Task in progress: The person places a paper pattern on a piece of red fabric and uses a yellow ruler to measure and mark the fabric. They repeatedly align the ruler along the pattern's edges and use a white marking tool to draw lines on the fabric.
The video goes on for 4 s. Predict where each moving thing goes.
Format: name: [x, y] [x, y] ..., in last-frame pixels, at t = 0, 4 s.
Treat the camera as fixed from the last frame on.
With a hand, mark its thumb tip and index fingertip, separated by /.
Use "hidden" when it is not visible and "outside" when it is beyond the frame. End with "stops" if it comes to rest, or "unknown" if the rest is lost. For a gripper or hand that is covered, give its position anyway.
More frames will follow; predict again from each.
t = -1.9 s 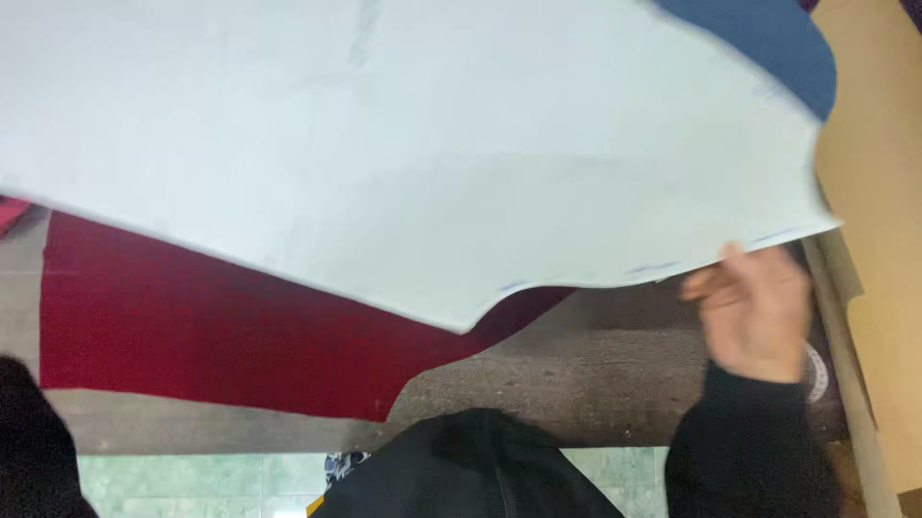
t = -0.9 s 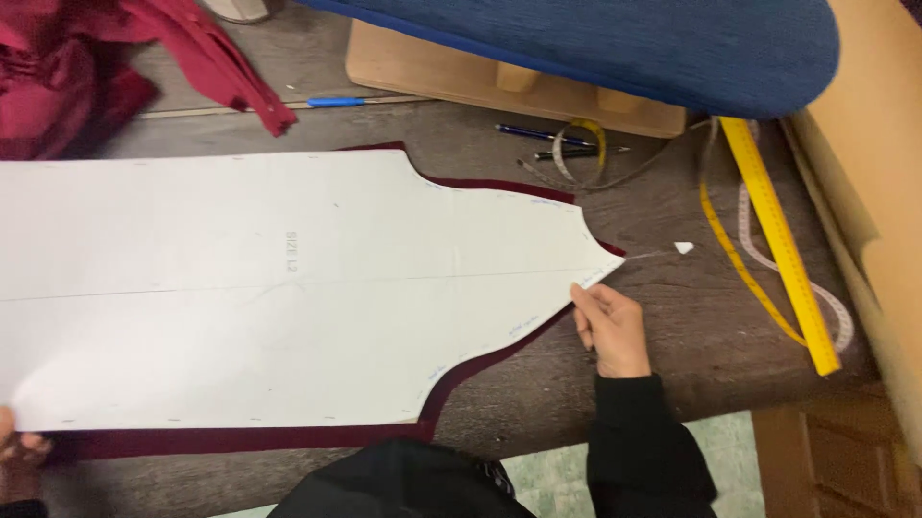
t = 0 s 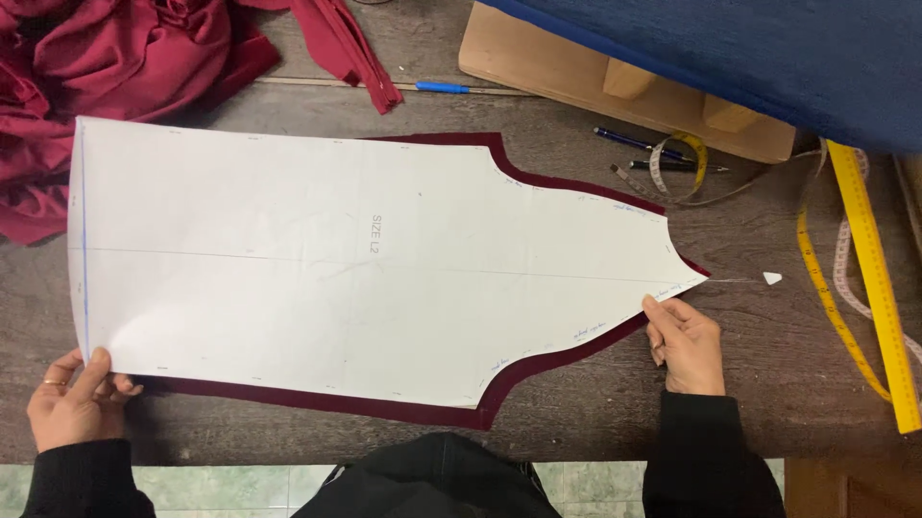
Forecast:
right hand: [645, 298]/[653, 328] [659, 295]/[652, 302]

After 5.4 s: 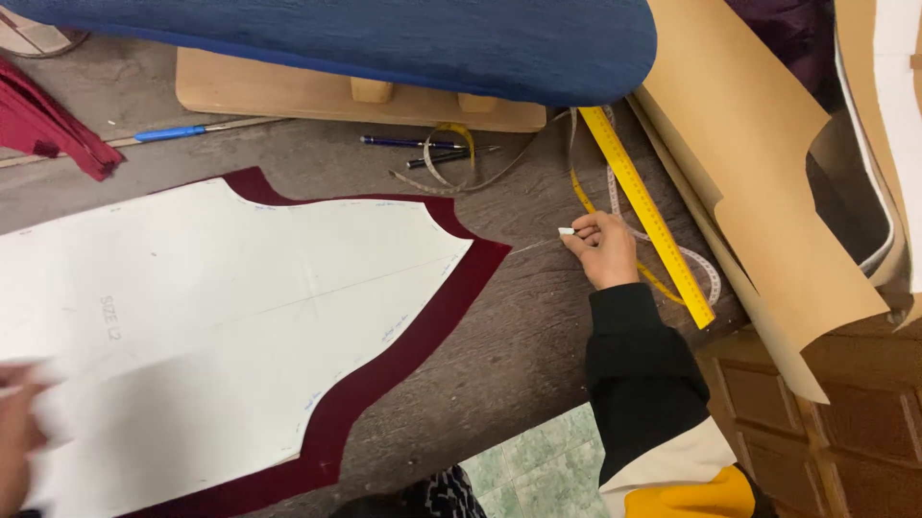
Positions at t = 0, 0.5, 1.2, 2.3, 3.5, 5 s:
yellow ruler: [644, 209] [641, 183] [679, 214] [373, 330] [360, 313] [367, 312]
white tailor's chalk: [568, 230] [647, 208] [713, 248] [535, 246] [553, 257] [522, 230]
left hand: [41, 380]/[43, 375] [406, 338]/[406, 332] [405, 329]/[408, 324] [425, 337]/[425, 300] [406, 330]/[403, 298] [406, 339]/[405, 306]
right hand: [566, 237]/[574, 231] [644, 211]/[649, 208] [711, 252]/[713, 249] [530, 252]/[531, 248] [551, 263]/[551, 259] [529, 232]/[522, 229]

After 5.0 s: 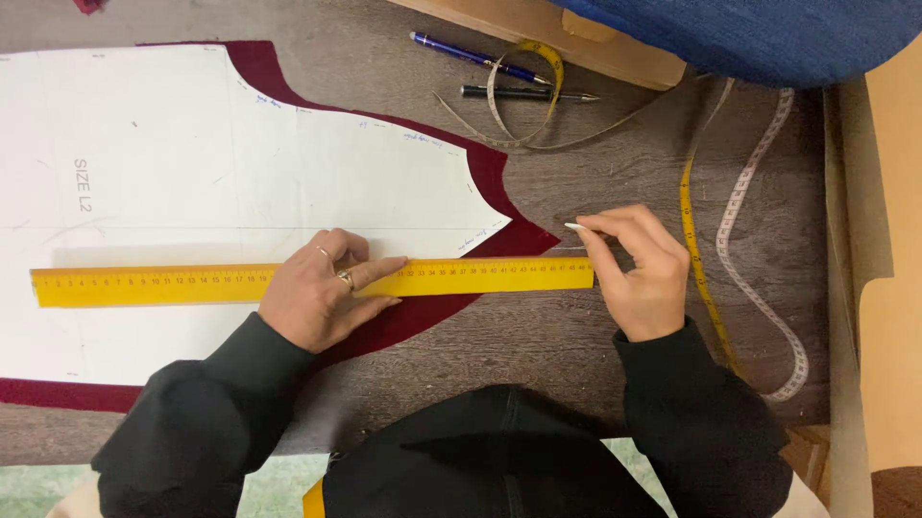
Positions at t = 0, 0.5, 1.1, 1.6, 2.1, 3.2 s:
yellow ruler: [317, 281] [301, 278] [298, 275] [299, 275] [334, 319] [753, 255]
white tailor's chalk: [575, 227] [530, 244] [497, 252] [574, 247] [496, 359] [787, 362]
left hand: [393, 299]/[402, 261] [393, 292]/[401, 255] [394, 289]/[403, 251] [394, 291]/[402, 253] [422, 343]/[441, 301] [303, 355]/[307, 338]
right hand: [587, 226]/[578, 220] [543, 245]/[531, 242] [509, 250]/[499, 248] [584, 251]/[577, 250] [500, 358]/[501, 357] [793, 368]/[796, 361]

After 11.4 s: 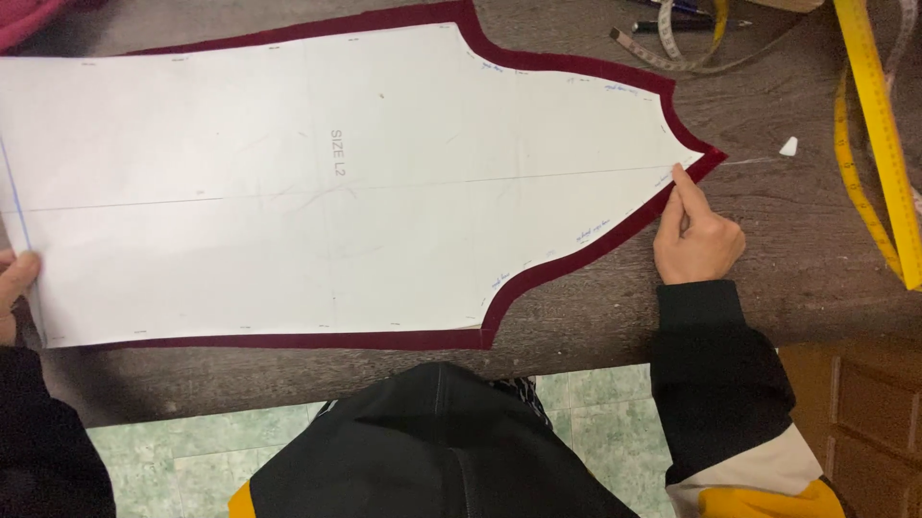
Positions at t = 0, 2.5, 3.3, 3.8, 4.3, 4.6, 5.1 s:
left hand: [36, 250]/[41, 252] [48, 236]/[59, 245] [60, 237]/[68, 243] [67, 232]/[63, 240] [256, 226]/[245, 221] [462, 336]/[478, 323] [462, 335]/[473, 325]

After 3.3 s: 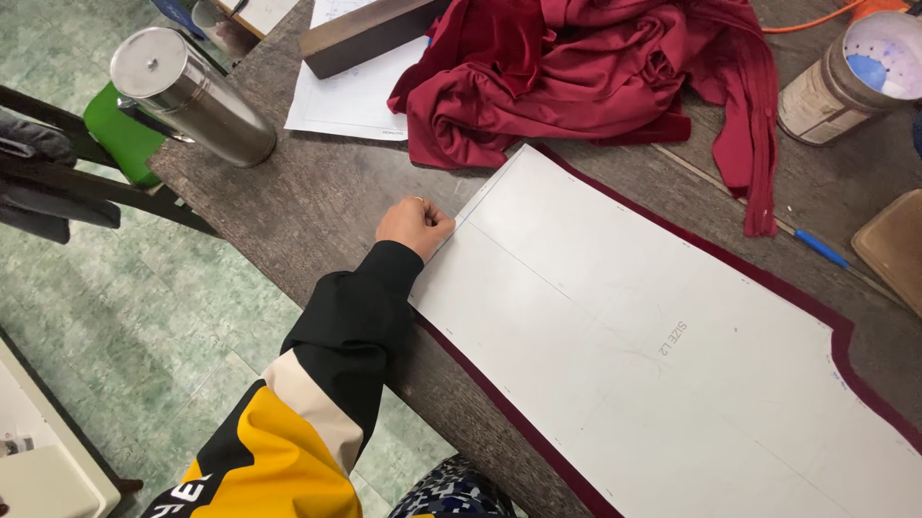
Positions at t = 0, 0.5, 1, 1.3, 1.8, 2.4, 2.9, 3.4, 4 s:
left hand: [446, 229]/[442, 233] [429, 216]/[418, 216] [550, 316]/[546, 307] outside outside outside outside outside outside

